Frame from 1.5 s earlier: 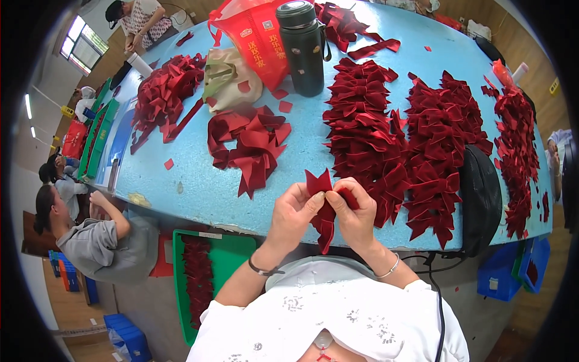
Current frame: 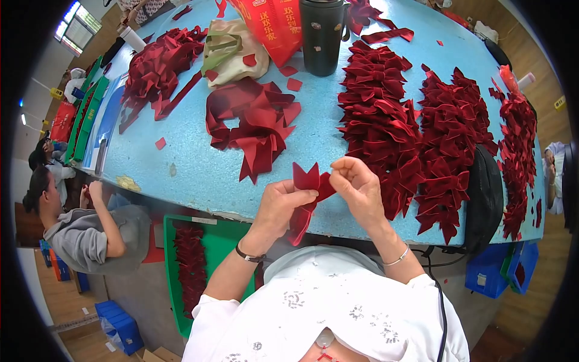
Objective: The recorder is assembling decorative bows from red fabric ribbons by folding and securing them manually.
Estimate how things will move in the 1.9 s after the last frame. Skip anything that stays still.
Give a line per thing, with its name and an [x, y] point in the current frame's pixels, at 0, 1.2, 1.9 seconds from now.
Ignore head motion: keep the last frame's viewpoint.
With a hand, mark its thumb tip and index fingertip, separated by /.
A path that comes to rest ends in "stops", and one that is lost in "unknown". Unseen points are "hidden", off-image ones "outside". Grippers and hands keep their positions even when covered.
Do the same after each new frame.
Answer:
red ribbon bow: [308, 195] [307, 200] [329, 194]
left hand: [316, 192]/[318, 191] [311, 201]/[314, 203] [338, 192]/[336, 192]
right hand: [332, 175]/[330, 168] [346, 160]/[344, 157] [346, 168]/[343, 183]

